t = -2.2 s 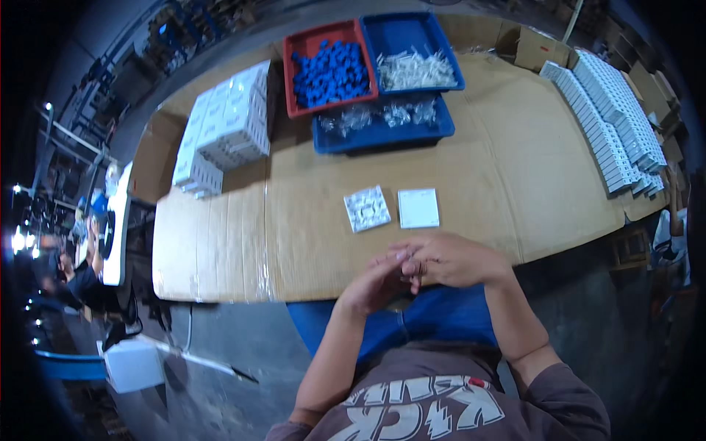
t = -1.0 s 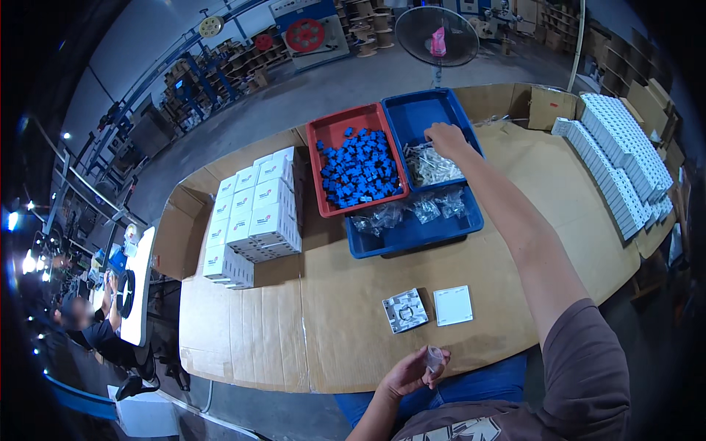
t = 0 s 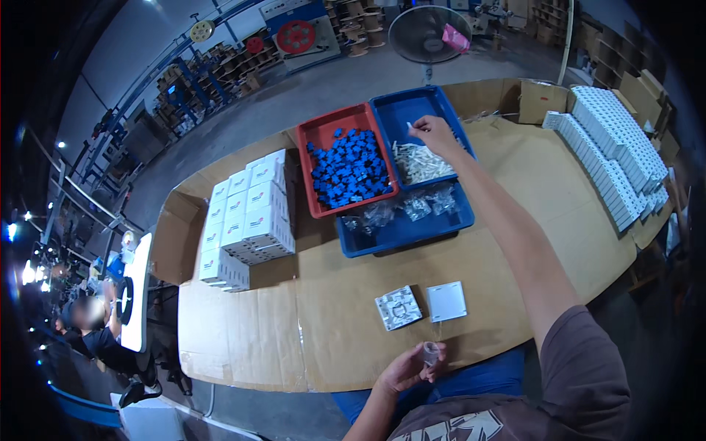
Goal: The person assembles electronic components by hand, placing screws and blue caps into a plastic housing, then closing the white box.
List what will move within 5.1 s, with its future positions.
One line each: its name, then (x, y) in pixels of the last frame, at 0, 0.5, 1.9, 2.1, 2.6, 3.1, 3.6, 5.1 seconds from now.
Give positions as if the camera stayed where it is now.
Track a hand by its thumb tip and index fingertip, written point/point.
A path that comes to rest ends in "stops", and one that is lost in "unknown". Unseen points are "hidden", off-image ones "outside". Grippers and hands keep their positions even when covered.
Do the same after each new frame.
small clear plastic bag: (430, 354) (409, 327) (421, 346) (423, 342) (422, 343) (419, 346) (417, 358) (425, 357)
white plastic wall plug: (410, 127) (420, 264) (419, 352) (420, 349) (419, 352) (416, 356) hidden hidden
left hand: (415, 344)/(441, 347) (394, 322)/(417, 312) (411, 333)/(428, 328) (408, 333)/(426, 327) (409, 331)/(427, 328) (406, 335)/(425, 332) (402, 350)/(427, 349) (411, 347)/(436, 352)
right hand: (409, 135)/(407, 133) (428, 263)/(425, 258) (429, 333)/(424, 336) (422, 335)/(417, 338) (419, 337)/(417, 340) (425, 320)/(422, 322) (430, 159)/(430, 157) (416, 152)/(415, 149)

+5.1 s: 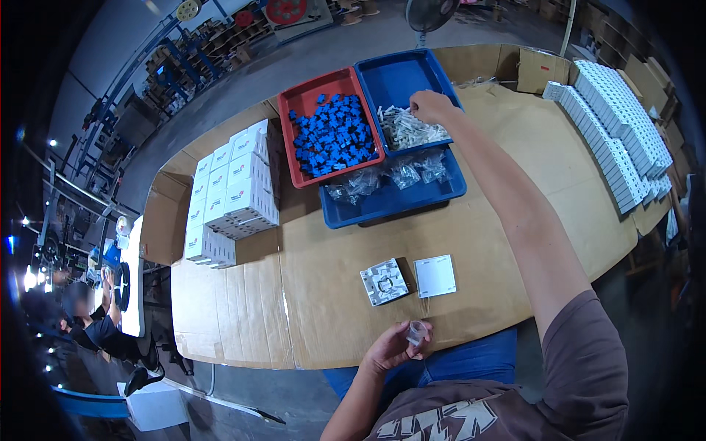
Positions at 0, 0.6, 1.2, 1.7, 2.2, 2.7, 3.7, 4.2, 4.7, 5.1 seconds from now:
small clear plastic bag: (416, 333) (414, 332) (406, 319) (419, 328) (420, 337) (421, 335) (418, 322) (416, 329) (415, 329) (408, 329)
small metal screw: hidden (411, 99) (438, 280) (419, 320) hidden hidden hidden hidden hidden hidden
left hand: (402, 321)/(427, 328) (400, 322)/(427, 324) (389, 313)/(416, 307) (407, 315)/(431, 314) (413, 323)/(431, 323) (413, 321)/(431, 321) (413, 333)/(430, 313) (406, 320)/(425, 318) (405, 322)/(423, 319) (391, 320)/(416, 317)
right hand: (413, 114)/(412, 112) (416, 99)/(410, 104) (443, 283)/(442, 278) (426, 318)/(425, 315) (426, 330)/(428, 327) (428, 340)/(421, 336) (430, 331)/(421, 325) (423, 338)/(419, 333) (415, 332)/(411, 330) (423, 273)/(417, 274)

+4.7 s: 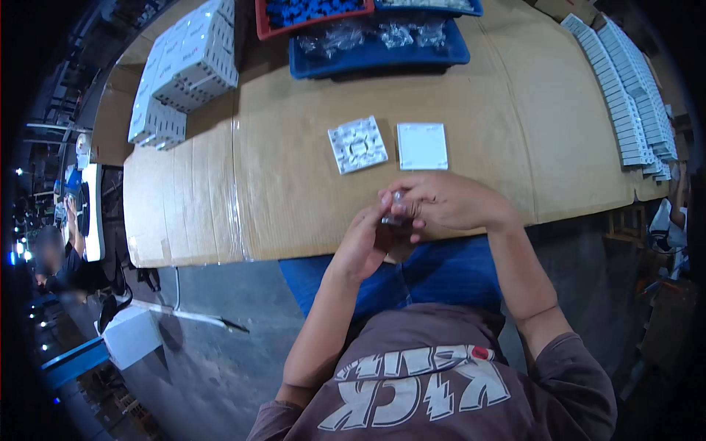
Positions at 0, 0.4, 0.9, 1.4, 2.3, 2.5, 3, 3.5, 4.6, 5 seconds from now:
small clear plastic bag: (395, 211) (385, 212) (394, 226) (399, 223) (393, 190) (399, 203) (412, 221) (406, 223) (401, 217) (400, 213)
white plastic wall plug: hidden hidden hidden hidden (447, 134) (420, 181) (410, 213) hidden hidden hidden
left hand: (383, 201)/(406, 201) (365, 198)/(396, 198) (368, 213)/(407, 217) (379, 211)/(418, 217) (371, 178)/(404, 173) (379, 187)/(413, 186) (395, 202)/(423, 202) (394, 204)/(418, 210) (381, 197)/(413, 203) (386, 198)/(415, 195)
right hand: (397, 211)/(391, 212) (415, 132)/(405, 136) outside outside (440, 141)/(440, 134) (434, 179)/(433, 171) (433, 205)/(426, 200) (417, 218)/(409, 211) (408, 197)/(405, 208) (439, 14)/(434, 12)

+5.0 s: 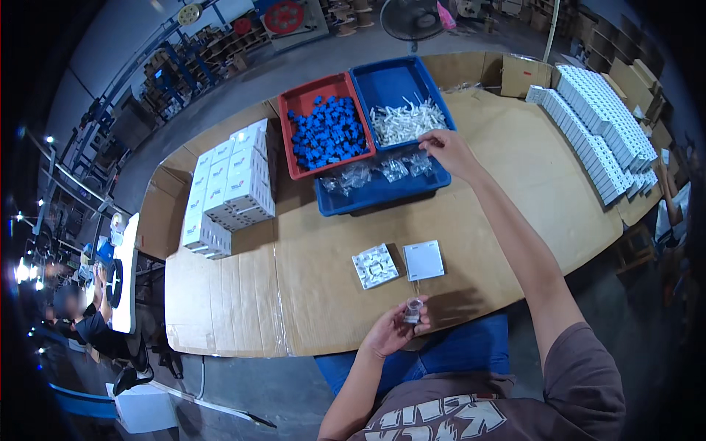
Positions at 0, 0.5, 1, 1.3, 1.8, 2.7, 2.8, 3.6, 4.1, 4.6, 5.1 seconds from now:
small clear plastic bag: (413, 312) (421, 316) (417, 320) (406, 291) (404, 295) (402, 302) (404, 302) (412, 291) stops
small metal screw: hidden hidden (456, 101) (440, 172) (411, 280) hidden hidden hidden hidden hidden hidden
left hand: (401, 302)/(423, 297) (410, 306)/(433, 306) (407, 315)/(430, 310) (391, 286)/(412, 279) (387, 290)/(411, 280) (394, 290)/(413, 286) (395, 290)/(415, 286) (408, 299)/(416, 293) (401, 294)/(402, 288) (398, 292)/(399, 289) (394, 293)/(393, 290)
right hand: (423, 145)/(420, 144) (410, 125)/(406, 123) (463, 96)/(458, 89) (450, 168)/(448, 156) (419, 270)/(418, 265) (415, 304)/(414, 298) (419, 305)/(417, 298) (424, 283)/(425, 272) (417, 291)/(414, 279) stops

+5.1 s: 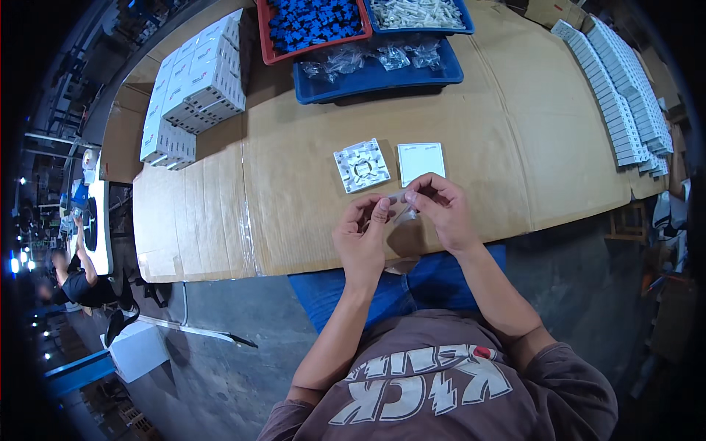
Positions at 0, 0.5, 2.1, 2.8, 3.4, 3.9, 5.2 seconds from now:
right hand: (409, 197)/(409, 193) (409, 198)/(409, 196) (403, 203)/(402, 198) (407, 199)/(402, 197) (409, 195)/(398, 193) (414, 196)/(403, 179) (410, 200)/(403, 189)

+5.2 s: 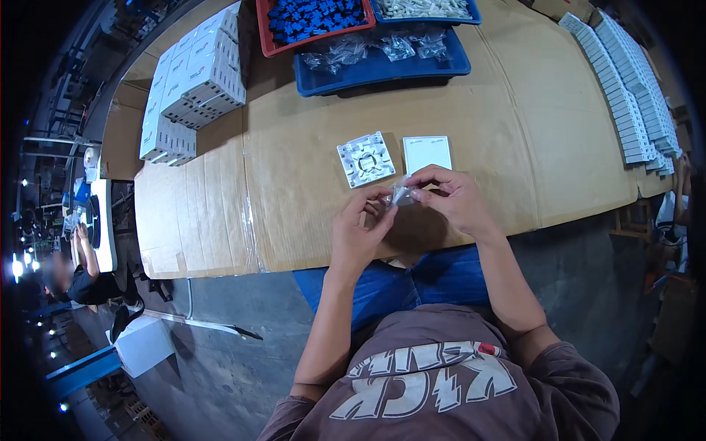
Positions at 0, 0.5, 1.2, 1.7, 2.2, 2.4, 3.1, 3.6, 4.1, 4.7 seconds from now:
small clear plastic bag: (400, 195) (375, 178) (370, 162) stops
blue plastic connector: hidden hidden hidden hidden hidden hidden hidden outside outside (415, 136)
left hand: (390, 209)/(388, 193) (369, 194)/(363, 179) (358, 177)/(357, 169) (357, 199)/(358, 173) (366, 199)/(352, 166) (373, 190)/(342, 147) (371, 185)/(345, 147) (373, 188)/(344, 149) (385, 198)/(350, 164) (382, 205)/(337, 170)
right hand: (416, 196)/(409, 185) (394, 178)/(387, 169) (387, 164)/(387, 159) (389, 176)/(388, 171) (364, 117)/(362, 115) (311, 21)/(310, 20) outside outside outside (414, 137)/(412, 125)

